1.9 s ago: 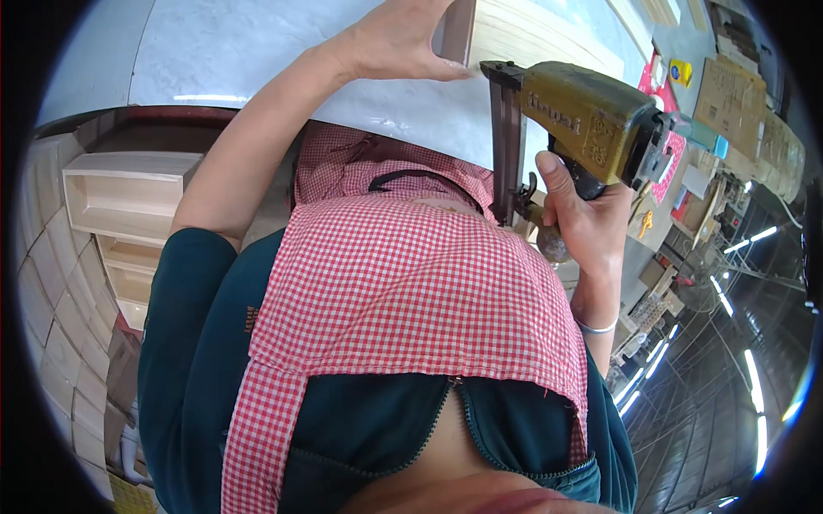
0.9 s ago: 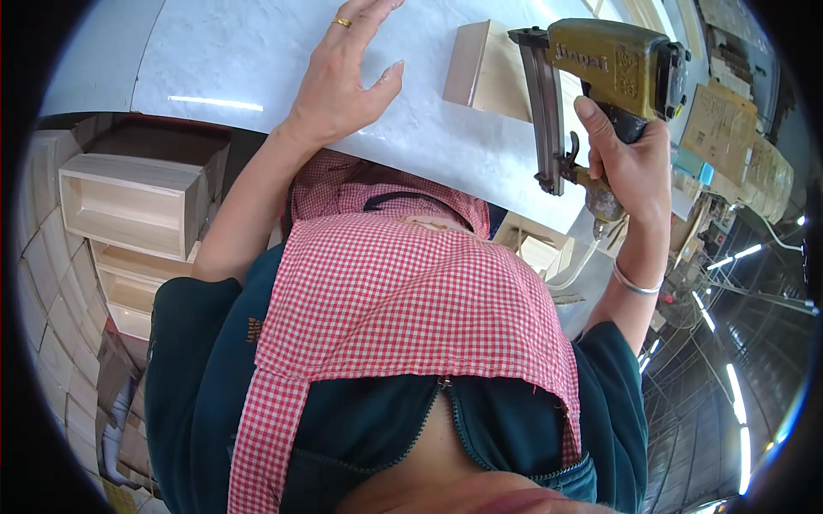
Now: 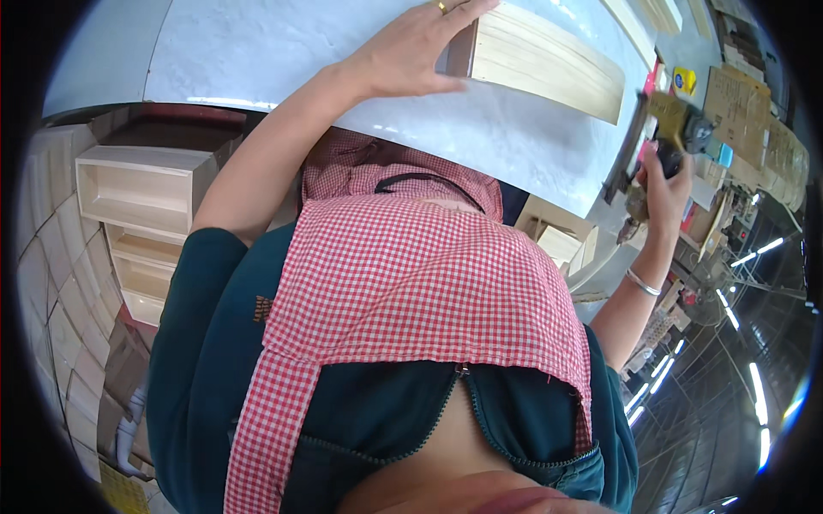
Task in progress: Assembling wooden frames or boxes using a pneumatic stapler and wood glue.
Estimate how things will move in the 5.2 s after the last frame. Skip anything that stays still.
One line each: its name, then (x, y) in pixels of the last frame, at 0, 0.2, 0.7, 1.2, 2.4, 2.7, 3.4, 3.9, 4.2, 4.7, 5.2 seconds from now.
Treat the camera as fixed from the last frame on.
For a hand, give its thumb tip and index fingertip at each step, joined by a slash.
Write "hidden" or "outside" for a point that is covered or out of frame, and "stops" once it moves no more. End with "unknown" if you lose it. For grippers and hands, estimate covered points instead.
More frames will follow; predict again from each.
yellow and black pneumatic stapler: (664, 144) (647, 187) (627, 185) (628, 201) stops
long wooden box with bottom: (540, 62) (558, 58) (504, 34) (506, 34) (552, 68) (534, 82) (503, 114) (537, 116) (616, 95) (639, 128) (660, 137)
left hand: (457, 75)/outside (476, 49)/(457, 13) (408, 29)/outside (417, 34)/outside outside outside (445, 26)/outside (478, 2)/outside unknown
right hand: (650, 147)/(654, 150) (635, 192)/(646, 188) (635, 164)/(645, 163) outside (539, 1)/outside (497, 11)/outside (445, 35)/outside (497, 27)/outside (613, 29)/outside (644, 117)/(707, 118) (635, 208)/(632, 212)

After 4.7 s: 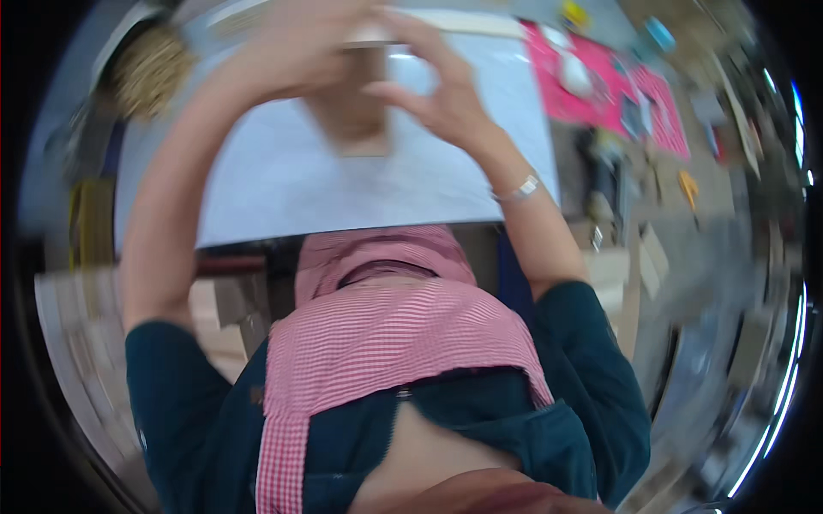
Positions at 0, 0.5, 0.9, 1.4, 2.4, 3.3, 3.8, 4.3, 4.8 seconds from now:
yellow and black pneumatic stapler: (603, 167) (603, 167) (603, 167) (603, 167) (603, 167) (603, 167) (603, 167) (603, 162) (615, 98)
long wooden box with bottom: (350, 96) (373, 81) (377, 85) (357, 93) (362, 94) (373, 88) (368, 88) (362, 98) (364, 100)
wooden-handled hammer: (649, 157) (649, 157) (657, 116) (660, 67) (515, 41) (659, 137) (668, 156) (644, 168) (644, 168)
left hand: (342, 50)/(400, 9) (304, 48)/outside (305, 68)/(365, 7) (331, 70)/(360, 22) (348, 42)/(360, 24) (306, 54)/(358, 6) (297, 53)/(351, 1) (358, 49)/(369, 28) (370, 44)/(376, 30)
right hand: (389, 80)/(397, 20) (647, 172)/(650, 179) (639, 143)/(644, 141) (657, 115)/(656, 108) (600, 128)/(588, 70) (653, 155)/(653, 161) (656, 171)/(654, 184) (589, 177)/(612, 169) (612, 121)/(619, 107)

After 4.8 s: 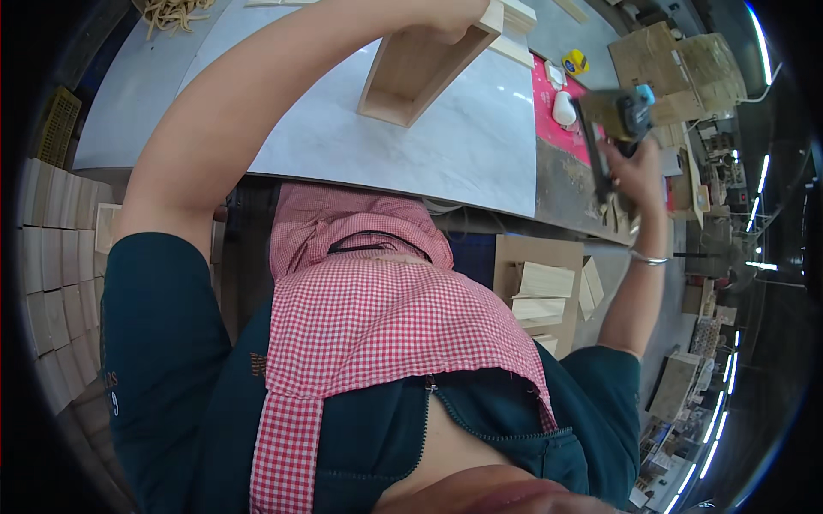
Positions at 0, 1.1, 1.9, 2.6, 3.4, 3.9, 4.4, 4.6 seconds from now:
yellow and black pneumatic stapler: (617, 131) (611, 36) (610, 18) (606, 13) (567, 179) (564, 188) stops
long wooden box with bottom: (422, 67) (426, 68) (428, 68) (429, 70) (362, 71) (373, 127) (402, 79) (413, 80)
left hand: (451, 24)/(458, 16) (463, 17)/(461, 8) (467, 12)/(466, 3) (469, 17)/(470, 7) outside (358, 50)/(347, 58) (348, 115)/(333, 77) (384, 134)/(357, 89)
right hand: (604, 150)/(611, 142) (602, 54)/(604, 48) (602, 40)/(606, 30) (597, 35)/(605, 31) (565, 194)/(576, 177) (438, 123)/(443, 111) (424, 101)/(416, 104) (426, 107)/(412, 114)

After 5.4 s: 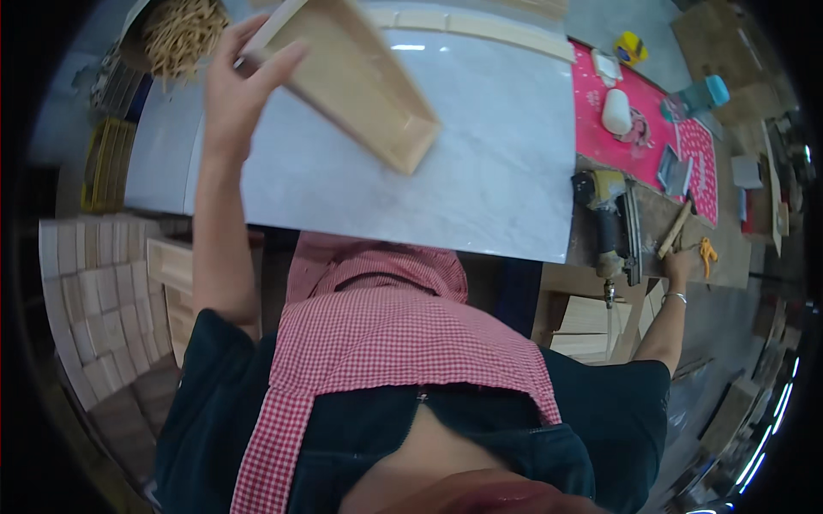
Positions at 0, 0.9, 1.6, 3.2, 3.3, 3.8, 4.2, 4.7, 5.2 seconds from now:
long wooden box with bottom: (350, 80) (368, 192) (366, 187) (362, 175) (340, 167) (285, 146) (284, 159) (186, 337) (203, 313)
yellow-handled pliers: (679, 245) (441, 201) (438, 188) (461, 169) (447, 211) (595, 241) (665, 259) stops
left hand: (294, 48)/(273, 20) (346, 164)/(276, 74) (343, 167)/(277, 83) (341, 157)/(288, 77) (312, 144)/(254, 90) (212, 151)/(217, 143) (301, 165)/(277, 172) (195, 342)/(183, 333) (206, 325)/(198, 326)
right hand: (671, 248)/(676, 255) (470, 223)/(474, 198) (470, 195)/(472, 175) (454, 206)/(468, 201) (442, 242)/(457, 230) (652, 226)/(659, 229) (572, 130)/(576, 114) (453, 151)/(452, 134) (482, 86)/(485, 64)

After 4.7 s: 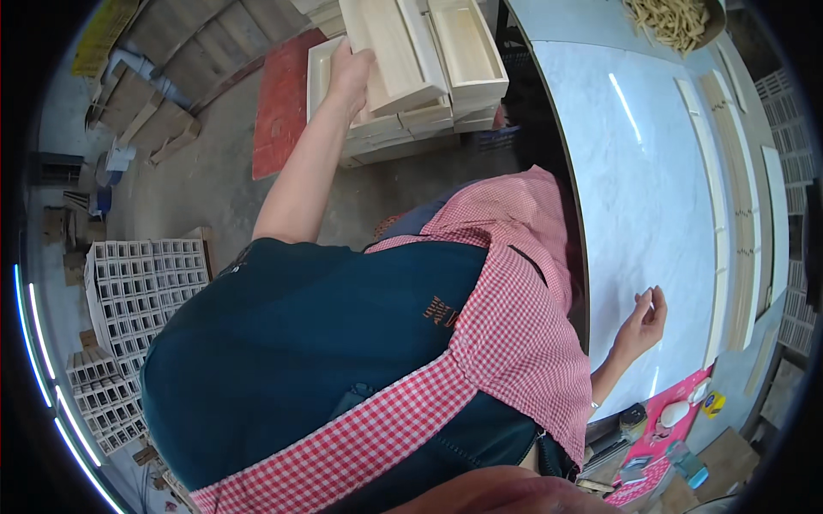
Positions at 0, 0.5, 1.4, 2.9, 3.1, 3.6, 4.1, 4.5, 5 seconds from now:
yellow and black pneumatic stapler: (615, 432) (615, 432) (615, 432) (615, 432) (615, 432) (615, 432) (608, 436) (638, 439) (634, 316)
long wooden box with bottom: (392, 45) (397, 58) hidden (443, 53) stops
folding wooden frame strip: (715, 212) (715, 212) (713, 217) (658, 240) (663, 236) (665, 251) (677, 261) (687, 267) (666, 267)
left hand: (373, 56)/(374, 40) (372, 66)/(363, 55) (634, 107)/(636, 108) (605, 205)/(644, 174) (607, 202)/(634, 180) (607, 203)/(646, 174) (631, 229)/(641, 205) (643, 248)/(650, 224) (621, 257)/(627, 236)
right hand: (648, 294)/(656, 286) (685, 294)/(700, 291) (679, 367)/(695, 362) (627, 244)/(637, 255) (618, 217)/(632, 204) (607, 211)/(619, 194) (592, 439)/(599, 452) (615, 426)/(622, 441) (598, 314)/(620, 318)

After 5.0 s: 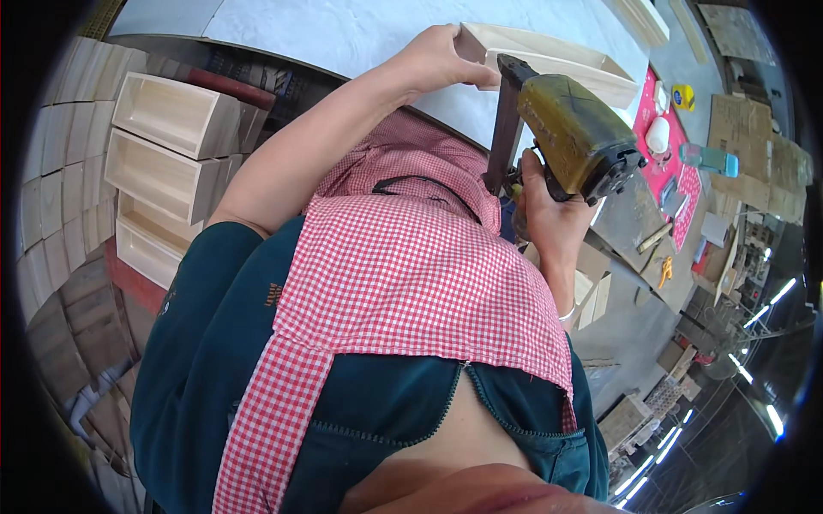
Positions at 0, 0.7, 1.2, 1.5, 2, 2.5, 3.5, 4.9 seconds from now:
yellow and black pneumatic stapler: (559, 135) (552, 130) (559, 141) (547, 135) (541, 131) (663, 196) (645, 185) (645, 185)
folding wooden frame strip: (547, 62) (545, 63) (548, 45) (546, 46) (542, 46) (497, 32) (480, 22) (463, 23)
white glue bottle with red nozzle: (658, 135) (658, 135) (658, 135) (658, 135) (658, 135) (658, 135) (691, 133) outside
left hand: (490, 84)/(475, 56) (492, 84)/(476, 57) (504, 54)/(492, 44) (503, 50)/(491, 46) (501, 52)/(489, 46) (411, 37)/outside (507, 65)/(516, 58) (482, 95)/(491, 55)
right hand: (525, 162)/(547, 141) (520, 163)/(542, 141) (524, 171)/(547, 152) (516, 168)/(541, 147) (515, 164)/(540, 141) (629, 214)/(646, 205) (682, 123)/(688, 136) outside

